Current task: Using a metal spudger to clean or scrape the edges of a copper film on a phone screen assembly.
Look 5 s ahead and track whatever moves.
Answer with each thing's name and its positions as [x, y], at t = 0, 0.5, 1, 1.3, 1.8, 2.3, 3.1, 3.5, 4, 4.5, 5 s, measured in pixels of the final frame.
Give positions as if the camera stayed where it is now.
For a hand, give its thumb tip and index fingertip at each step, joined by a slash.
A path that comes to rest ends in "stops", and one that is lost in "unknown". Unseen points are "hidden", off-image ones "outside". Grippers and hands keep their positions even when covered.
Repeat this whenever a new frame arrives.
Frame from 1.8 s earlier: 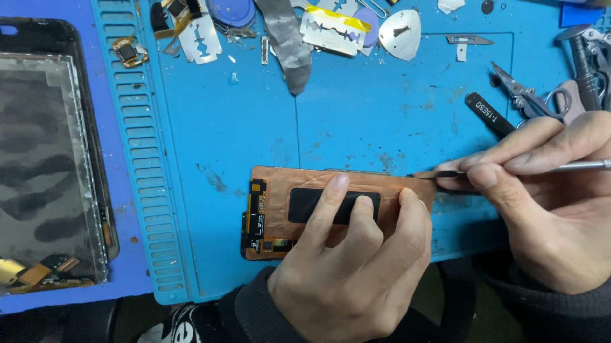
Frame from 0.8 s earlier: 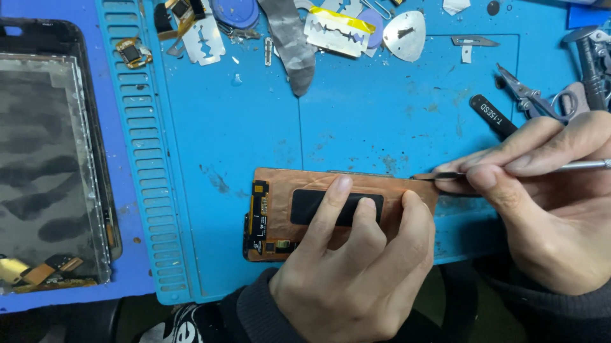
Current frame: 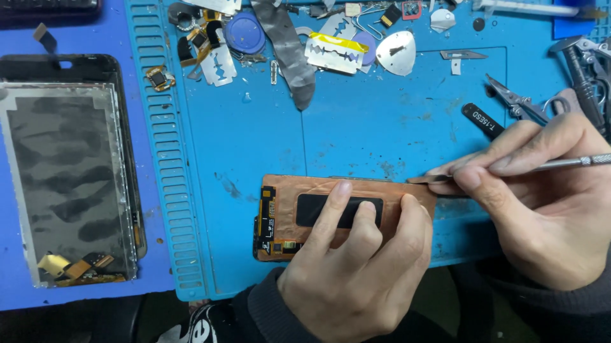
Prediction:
metal spudger with thin blade: [523, 168] [519, 169] [517, 164] [520, 166] [518, 173] [517, 173] [518, 175] [516, 183] [516, 182] [521, 181] [515, 179]
right hand: [466, 176]/[516, 162] [468, 177]/[516, 160] [458, 176]/[504, 159] [468, 171]/[516, 155] [466, 177]/[516, 160] [468, 179]/[511, 160] [475, 180]/[520, 162] stops

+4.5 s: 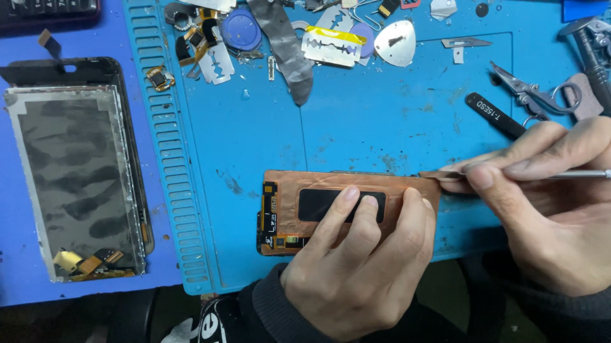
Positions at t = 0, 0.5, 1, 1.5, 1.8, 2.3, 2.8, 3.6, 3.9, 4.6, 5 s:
metal spudger with thin blade: [531, 174] [524, 173] [525, 172] [527, 170] [526, 167] [548, 163] [540, 171] [536, 171] [540, 170] [527, 172] [529, 175]
right hand: [480, 175]/[534, 160] [471, 177]/[529, 158] [473, 175]/[528, 161] [476, 174]/[529, 161] [471, 173]/[521, 157] [510, 159]/[547, 151] [492, 172]/[537, 153] [489, 173]/[536, 154] [488, 174]/[539, 156] [476, 175]/[526, 165] [476, 177]/[533, 164]

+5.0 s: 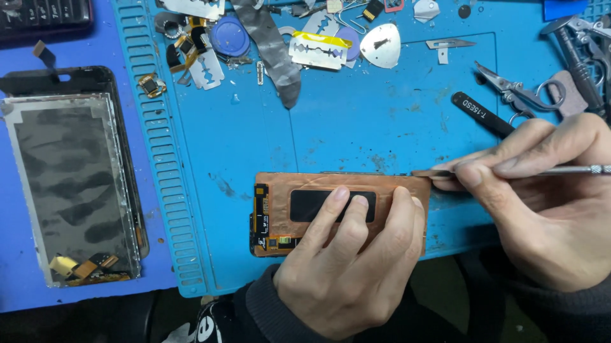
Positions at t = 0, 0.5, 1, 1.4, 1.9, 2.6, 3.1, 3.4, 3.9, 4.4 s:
metal spudger with thin blade: [522, 171] [530, 170] [528, 170] [522, 170] [525, 171] [522, 170] [521, 167] [524, 165] [530, 172] [535, 164]
right hand: [470, 175]/[526, 160] [484, 172]/[534, 156] [477, 173]/[531, 158] [467, 176]/[522, 162] [470, 177]/[527, 160] [470, 174]/[524, 159] [469, 172]/[520, 157] [475, 169]/[526, 151] [481, 170]/[525, 159] [491, 161]/[530, 153]

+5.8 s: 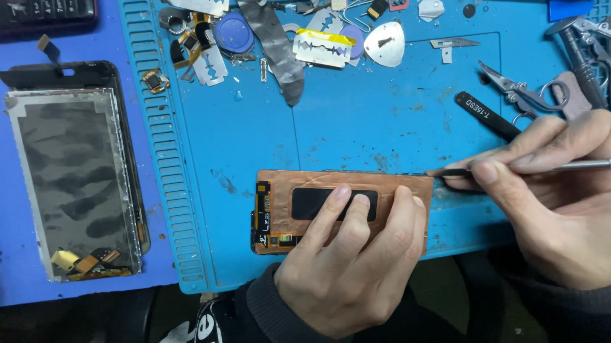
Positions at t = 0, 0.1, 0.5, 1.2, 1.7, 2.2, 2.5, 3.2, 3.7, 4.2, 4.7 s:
metal spudger with thin blade: [537, 168] [538, 169] [547, 175] [499, 156] [485, 148] [493, 142] [501, 146] [501, 142] [500, 144] stops
left hand: [398, 214]/[416, 199] [399, 214]/[418, 200] [401, 217]/[417, 198] [385, 215]/[399, 195] [387, 222]/[399, 192] [391, 216]/[395, 197] [389, 205]/[391, 211] [389, 204]/[399, 200] [390, 205]/[398, 199] [384, 202]/[397, 197] [389, 203]/[397, 200]
right hand: [486, 168]/[537, 150] [490, 170]/[539, 153] [500, 166]/[548, 158] [452, 161]/[497, 151] [433, 153]/[479, 142] [454, 154]/[495, 137] [462, 152]/[503, 135] [462, 155]/[502, 135] [463, 157]/[503, 135] [457, 158]/[502, 142] [454, 155]/[492, 140]

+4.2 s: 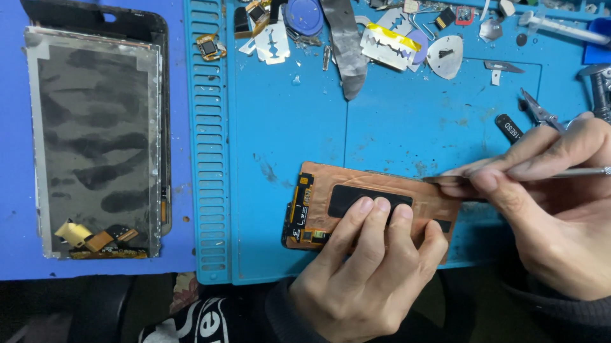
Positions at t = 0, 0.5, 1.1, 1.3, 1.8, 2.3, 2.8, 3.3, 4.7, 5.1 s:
metal spudger with thin blade: [530, 174] [529, 172] [530, 170] [524, 173] [531, 174] [526, 170] [516, 171] [556, 174] [536, 185] [493, 193]
left hand: [413, 215]/[431, 212] [418, 216]/[431, 215] [412, 218]/[435, 215] [409, 218]/[433, 216] [420, 217]/[435, 216] [416, 219]/[435, 218] [420, 228]/[440, 218] [420, 226]/[441, 223] [425, 228]/[442, 223] [416, 230]/[441, 223]
right hand: [486, 180]/[534, 169] [483, 176]/[526, 166] [483, 175]/[532, 163] [473, 178]/[523, 169] [479, 180]/[534, 170] [475, 177]/[524, 170] [451, 175]/[502, 176] [502, 180]/[536, 163] [504, 187]/[555, 173] [553, 190]/[527, 175]

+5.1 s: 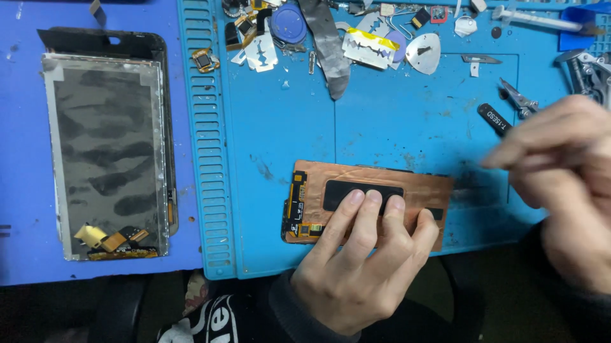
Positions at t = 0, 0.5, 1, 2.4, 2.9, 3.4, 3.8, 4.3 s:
metal spudger with thin blade: [474, 176] [429, 189] [448, 168] [424, 190] [454, 143] [441, 204] [427, 204] [419, 185]
left hand: [405, 217]/[426, 208] [402, 221]/[418, 198] [402, 215]/[418, 206] [406, 225]/[423, 203] [406, 227]/[420, 211] [402, 223]/[417, 210] [398, 219]/[416, 207] [390, 216]/[413, 205]
right hand: [531, 169]/[504, 156] [430, 188]/[421, 162] [450, 177]/[449, 154] [451, 177]/[435, 151] [450, 154]/[445, 135] [451, 183]/[416, 160] [443, 182]/[409, 167] [417, 171]/[409, 142]

